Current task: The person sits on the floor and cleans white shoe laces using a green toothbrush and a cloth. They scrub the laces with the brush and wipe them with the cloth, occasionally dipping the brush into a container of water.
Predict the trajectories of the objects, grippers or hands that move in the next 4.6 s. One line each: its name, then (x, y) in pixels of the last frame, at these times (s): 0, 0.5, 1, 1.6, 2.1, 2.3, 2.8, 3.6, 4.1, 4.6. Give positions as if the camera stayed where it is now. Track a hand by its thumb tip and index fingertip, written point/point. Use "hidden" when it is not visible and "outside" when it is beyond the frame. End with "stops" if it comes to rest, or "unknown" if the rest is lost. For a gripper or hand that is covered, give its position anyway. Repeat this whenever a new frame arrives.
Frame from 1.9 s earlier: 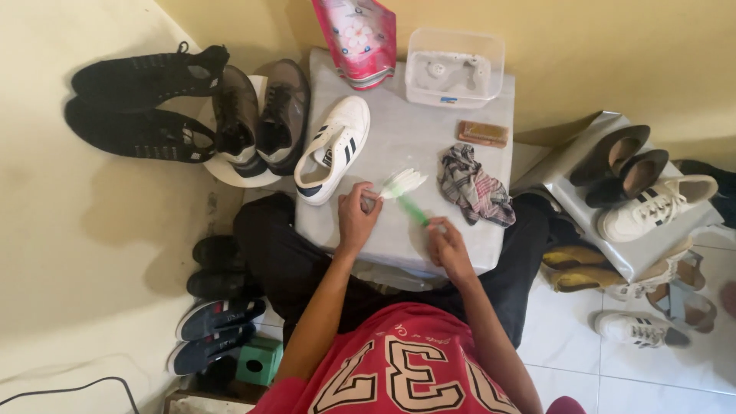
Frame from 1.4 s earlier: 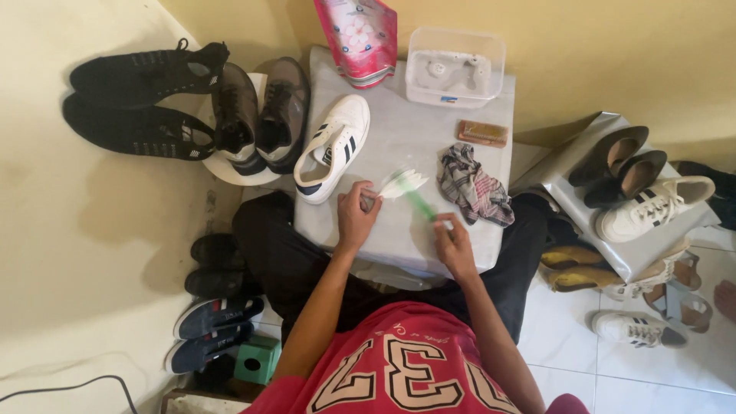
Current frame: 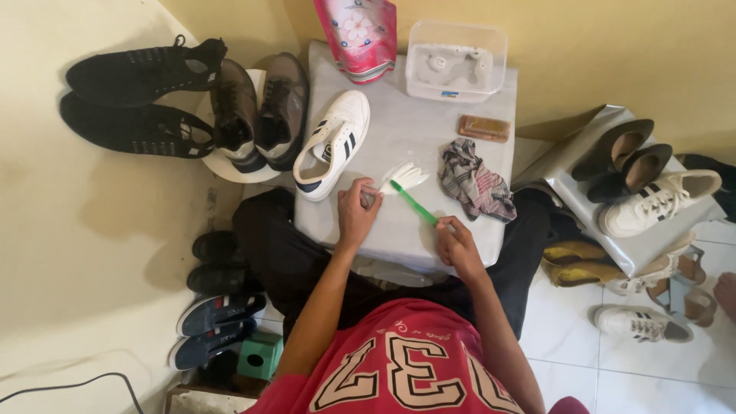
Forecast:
green toothbrush: (419, 207) (431, 212) (428, 209) (426, 200) (431, 196) (427, 209) (426, 200) (434, 193) (431, 193) (422, 201)
right hand: (441, 225)/(436, 227) (455, 233)/(449, 231) (449, 226)/(443, 226) (444, 218)/(443, 220) (446, 214)/(446, 216) (437, 217)/(437, 220) (443, 218)/(444, 218) (448, 214)/(448, 214) (446, 217)/(447, 216) (438, 223)/(436, 223)

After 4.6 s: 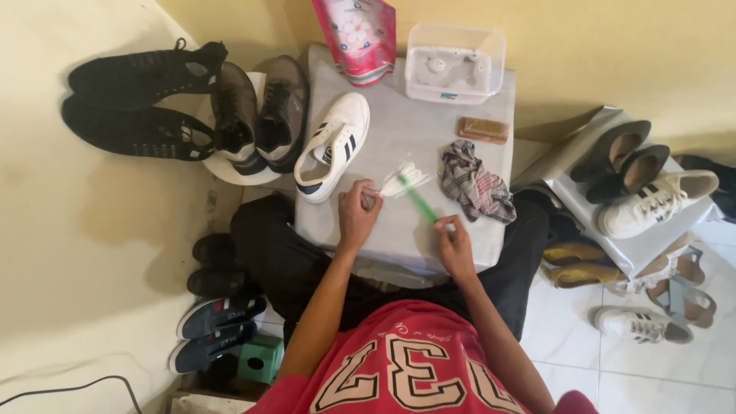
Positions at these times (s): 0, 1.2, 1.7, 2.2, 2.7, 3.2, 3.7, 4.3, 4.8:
green toothbrush: (422, 204) (425, 209) (417, 214) (408, 210) (413, 213) (420, 218) (405, 217) (431, 203) (428, 194)
right hand: (437, 226)/(435, 226) (441, 226)/(431, 228) (433, 226)/(427, 228) (427, 226)/(424, 229) (432, 229)/(430, 231) (442, 234)/(439, 236) (432, 231)/(424, 236) (446, 226)/(437, 225) (443, 220)/(436, 217)

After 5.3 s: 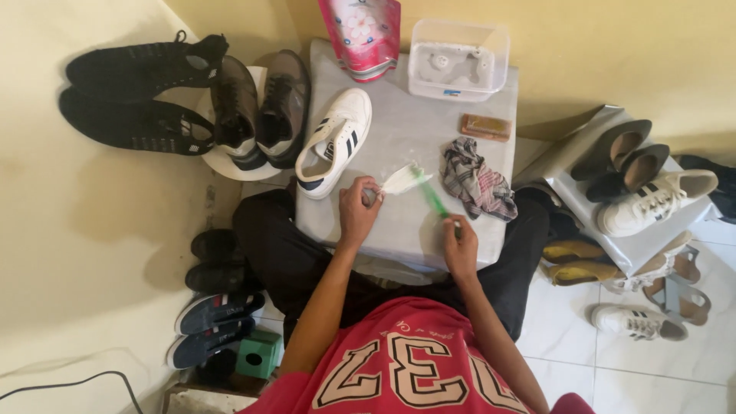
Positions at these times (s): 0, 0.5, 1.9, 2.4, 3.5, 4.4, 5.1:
green toothbrush: (435, 199) (444, 203) (430, 209) (442, 200) (425, 208) (424, 209) (434, 204)

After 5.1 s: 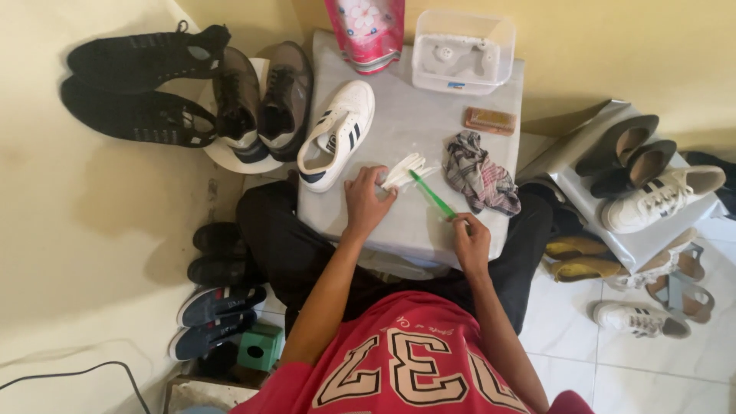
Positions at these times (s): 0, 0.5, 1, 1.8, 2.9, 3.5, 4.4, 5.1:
green toothbrush: (436, 198) (436, 196) (437, 195) (426, 193) (420, 199) (435, 203) (435, 198) (436, 189)
left hand: (396, 192)/(388, 171) (391, 190)/(387, 167) (386, 189)/(387, 175) (384, 191)/(387, 176) (385, 192)/(391, 184) (387, 188)/(390, 174) (391, 194)/(396, 185) (387, 190)/(387, 182)
right hand: (458, 223)/(449, 223) (457, 219)/(448, 219) (458, 220)/(449, 218) (447, 219)/(440, 218) (441, 220)/(433, 221) (456, 228)/(448, 228) (456, 223)/(448, 223) (450, 213)/(444, 212)

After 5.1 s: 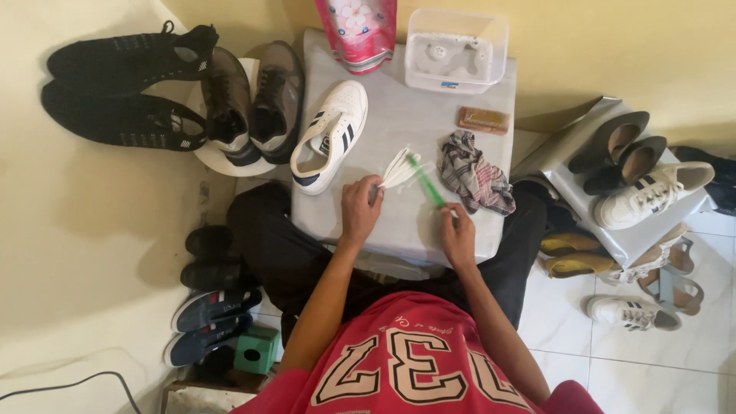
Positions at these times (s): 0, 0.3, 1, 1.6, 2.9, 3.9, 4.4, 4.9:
green toothbrush: (431, 189) (435, 174) (424, 193) (438, 188) (438, 188) (442, 192) (434, 188) (435, 194)

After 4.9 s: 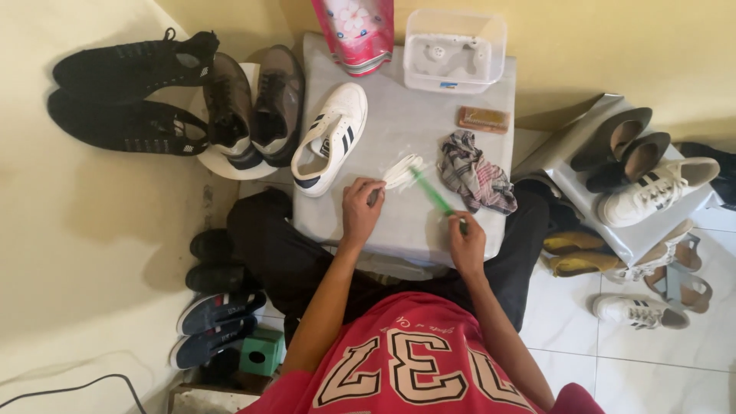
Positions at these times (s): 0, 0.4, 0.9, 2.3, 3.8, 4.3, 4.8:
green toothbrush: (436, 197) (428, 203) (440, 181) (444, 195) (438, 197) (422, 202) (424, 190)
left hand: (383, 191)/(387, 186) (385, 192)/(386, 189) (384, 191)/(377, 185) (383, 191)/(380, 184) (373, 200)/(381, 193) (373, 201)/(380, 194) (375, 197)/(372, 194)
right hand: (456, 218)/(448, 220) (443, 218)/(437, 221) (454, 207)/(450, 206) (458, 220)/(449, 223) (454, 217)/(448, 205) (434, 217)/(431, 211) (434, 204)/(430, 195)

